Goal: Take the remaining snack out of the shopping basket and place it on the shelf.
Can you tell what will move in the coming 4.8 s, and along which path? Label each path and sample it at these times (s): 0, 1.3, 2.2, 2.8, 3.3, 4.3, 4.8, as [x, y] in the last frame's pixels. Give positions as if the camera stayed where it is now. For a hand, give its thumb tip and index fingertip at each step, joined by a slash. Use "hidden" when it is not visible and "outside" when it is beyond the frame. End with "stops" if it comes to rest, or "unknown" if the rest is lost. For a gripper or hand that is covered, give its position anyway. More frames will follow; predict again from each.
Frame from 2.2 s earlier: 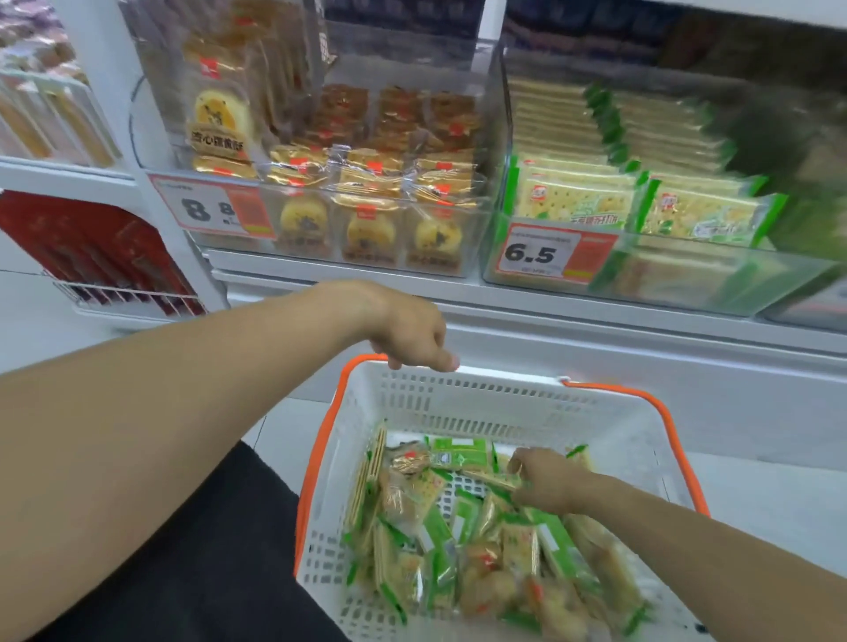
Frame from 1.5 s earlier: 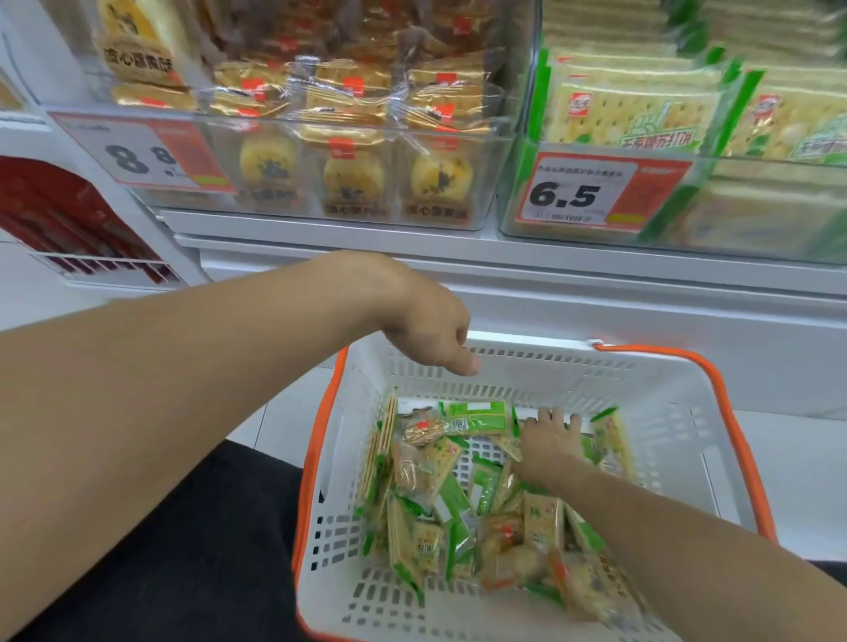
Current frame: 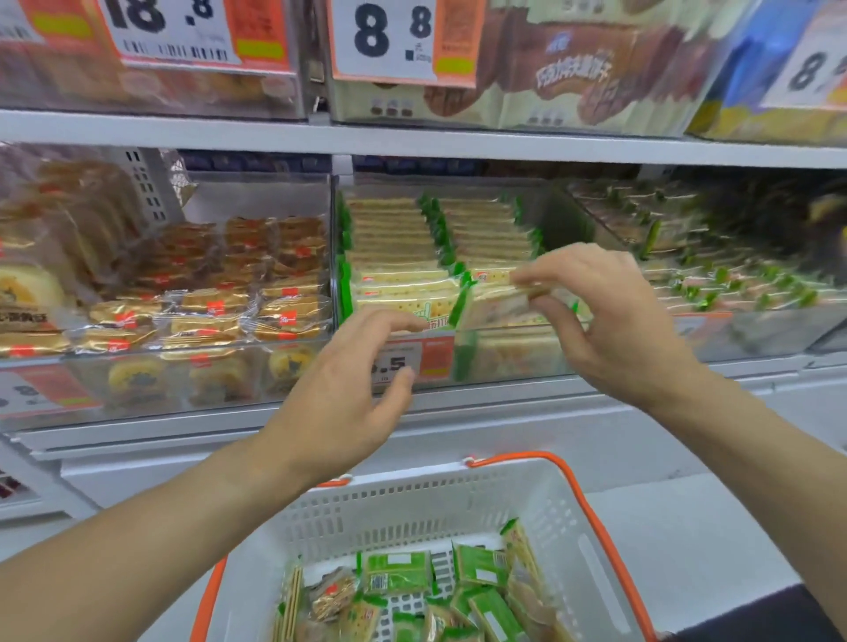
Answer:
green-edged cracker packet: [500, 303] [514, 289] [518, 297] [530, 308] stops
green-edged cracker packet: [520, 549] [520, 549] [520, 549] [520, 549] [519, 544] [485, 519] [495, 448]
left hand: [413, 366]/[423, 323] [422, 385]/[441, 362] [412, 372]/[429, 329] [424, 501]/[410, 471] [415, 514]/[401, 486] [421, 517]/[405, 489] [471, 452]/[462, 437]
right hand: [544, 300]/[519, 279] [532, 294]/[522, 244] [544, 289]/[533, 277] [467, 615]/[471, 569] [500, 596]/[521, 566] [493, 544]/[492, 535] [510, 475]/[519, 420]

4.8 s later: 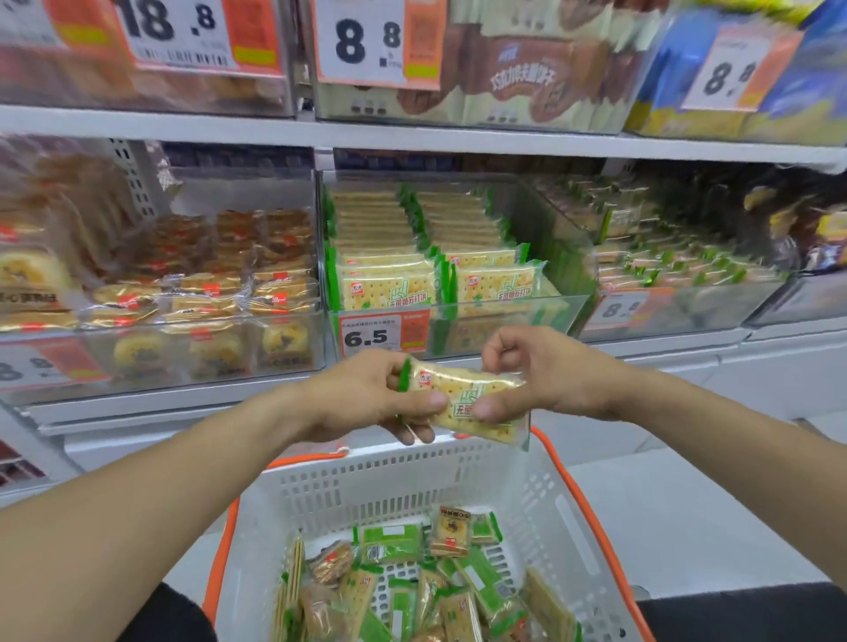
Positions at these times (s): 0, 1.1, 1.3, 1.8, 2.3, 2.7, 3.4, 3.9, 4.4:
green-edged cracker packet: [466, 402] hidden hidden [520, 219] stops
wrapped egg-yolk pastry: [450, 531] [450, 531] [450, 531] [450, 531] [451, 529] [448, 524] [418, 437] [403, 344] [349, 330]
left hand: [444, 403]/[438, 395] [413, 355]/[420, 298] [412, 356]/[419, 300] [464, 344]/[461, 346] [427, 464]/[402, 455] [409, 491]/[390, 477] [395, 431]/[385, 435] [390, 377]/[386, 362] [326, 352]/[333, 331]
right hand: [475, 416]/[484, 373] [512, 189]/[533, 198] [526, 202]/[522, 187] [556, 313]/[545, 309] [460, 563]/[457, 502] [466, 535]/[457, 530] [444, 416]/[428, 410] [439, 314]/[419, 328] [370, 347]/[381, 323]

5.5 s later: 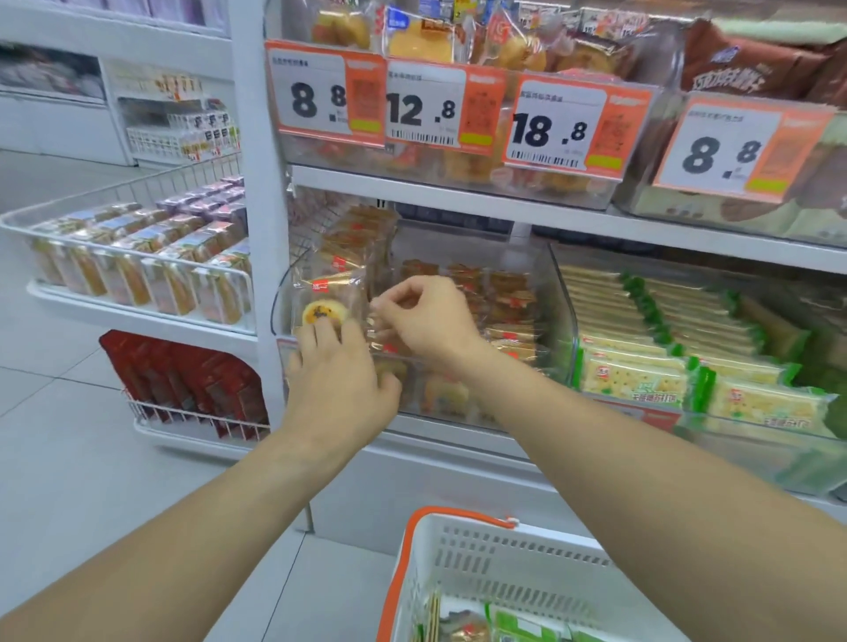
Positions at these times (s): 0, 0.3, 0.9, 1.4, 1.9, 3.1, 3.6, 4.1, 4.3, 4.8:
green-edged cracker packet: [523, 627] [523, 627] [521, 641] [522, 630] [622, 623] [699, 458] outside [807, 326] [771, 319] [774, 333]
left hand: [388, 368]/[358, 336] [478, 480]/[466, 478] [533, 585]/[495, 580] [513, 565]/[486, 562] [595, 610]/[587, 542] [727, 469]/[719, 473] [679, 462]/[683, 445] [664, 449]/[684, 433] [656, 456]/[676, 442] [663, 457]/[688, 453]
right hand: [373, 304]/[379, 314] [497, 421]/[503, 428] outside/[540, 631] outside/[552, 619] [649, 613]/[638, 601] [732, 470]/[725, 421] outside [813, 344]/[842, 334] [791, 334]/[801, 326] outside

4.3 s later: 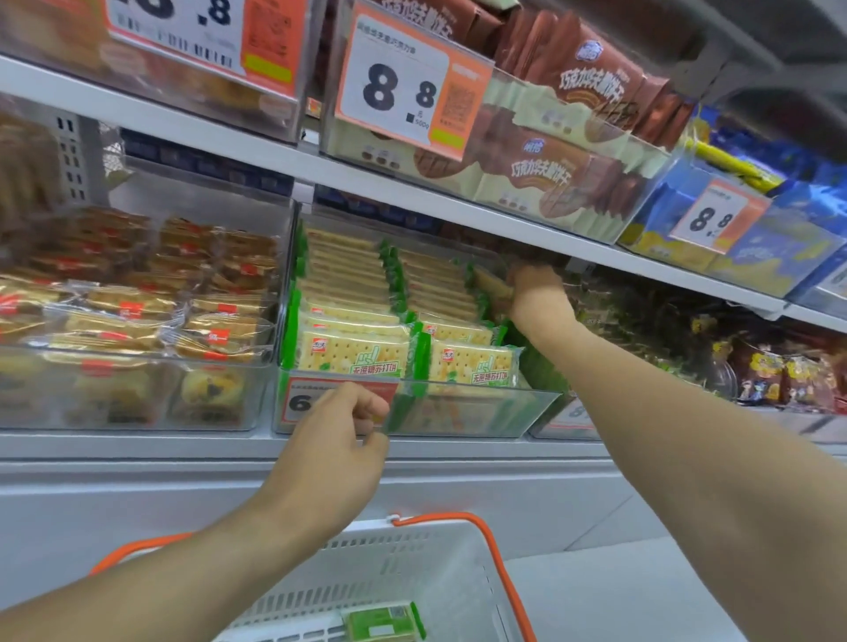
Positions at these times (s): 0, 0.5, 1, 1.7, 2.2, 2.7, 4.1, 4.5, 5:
green-edged cracker packet: [383, 623] [383, 623] [378, 632] [377, 627] [356, 610] [379, 516] [509, 294] [483, 288] [489, 294]
left hand: [374, 431]/[389, 413] [380, 431]/[398, 423] [385, 538]/[379, 553] [373, 556]/[365, 567] [351, 535]/[350, 548] [352, 500]/[350, 461] [388, 421]/[405, 351] [385, 423]/[401, 363] [375, 430]/[391, 382]
right hand: [507, 301]/[514, 293] [546, 316]/[537, 306] outside/[399, 622] [420, 638]/[402, 607] [369, 586]/[358, 576] [415, 508]/[393, 486] [519, 317]/[530, 295] [506, 308]/[490, 299] [522, 311]/[487, 277]

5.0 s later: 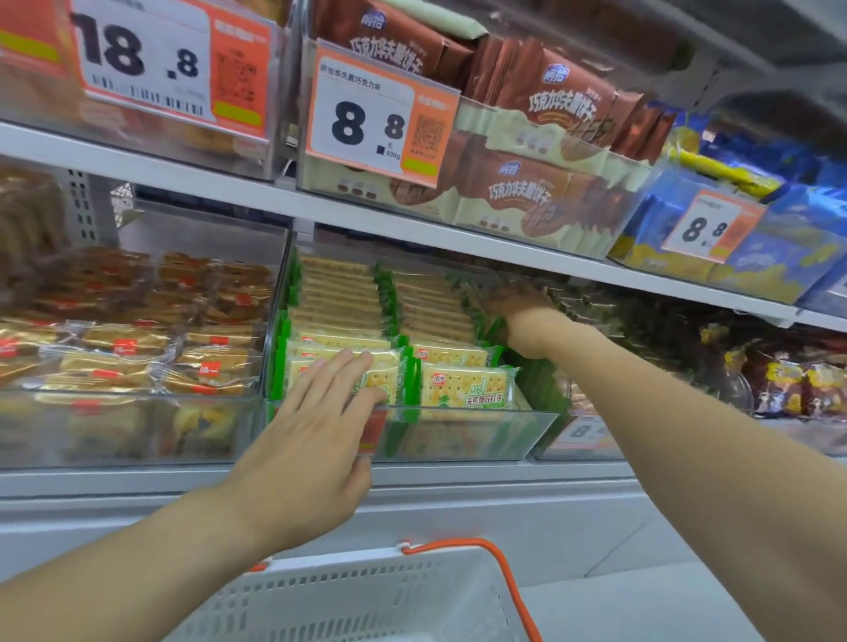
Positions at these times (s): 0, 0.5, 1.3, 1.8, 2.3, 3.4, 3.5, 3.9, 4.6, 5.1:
wrapped egg-yolk pastry: outside outside outside outside outside [184, 371] [142, 320] [137, 245] [117, 227] [112, 228]
left hand: [364, 459]/[381, 409] [385, 469]/[384, 470] outside/[310, 622] outside/[321, 615] [347, 577]/[310, 560] [28, 369]/[30, 355] outside outside/[0, 370] outside/[4, 364] [103, 613]/[102, 630]
right hand: [519, 328]/[482, 296] [415, 525]/[407, 520] outside outside [337, 571]/[298, 596] [179, 411]/[218, 372] [130, 354]/[178, 322] [118, 242]/[158, 258] [131, 232]/[139, 239] [218, 469]/[212, 455]

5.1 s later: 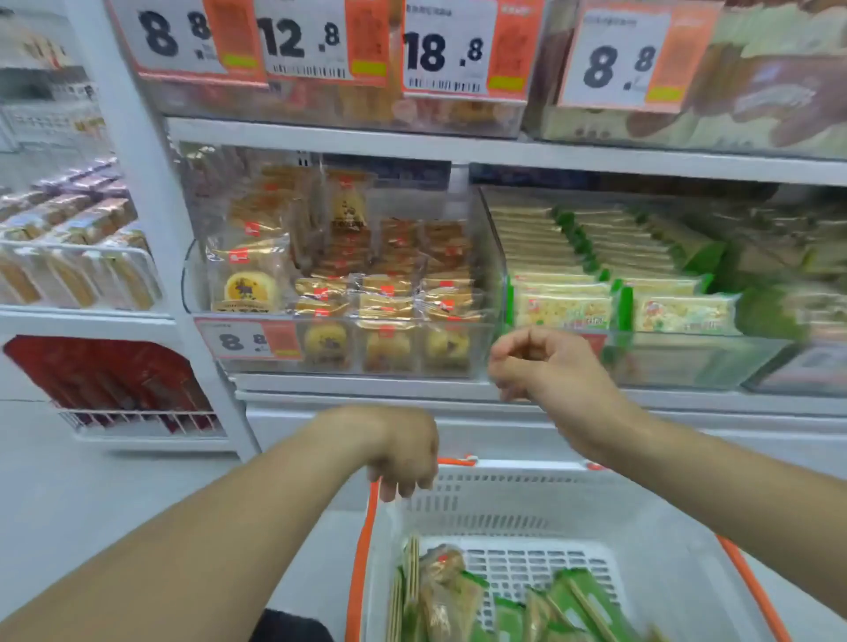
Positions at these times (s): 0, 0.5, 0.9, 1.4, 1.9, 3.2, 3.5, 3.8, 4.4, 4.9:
wrapped egg-yolk pastry: hidden outside outside [633, 481] [650, 484] [618, 329] [450, 256] [368, 217] [345, 212] [345, 212]
left hand: [423, 469]/[421, 481] [517, 489]/[503, 500] [567, 523]/[533, 520] [663, 525]/[607, 505] [635, 503]/[623, 493] [488, 307]/[503, 318] [376, 316]/[369, 314] [370, 310]/[366, 312] [372, 298]/[376, 293] [444, 459]/[445, 468]
right hand: [491, 378]/[494, 365] outside outside [596, 442]/[599, 474] [684, 467]/[660, 455] [636, 370]/[624, 332] [464, 289]/[470, 271] [387, 233]/[392, 232] [367, 223]/[384, 221] [483, 474]/[477, 469]

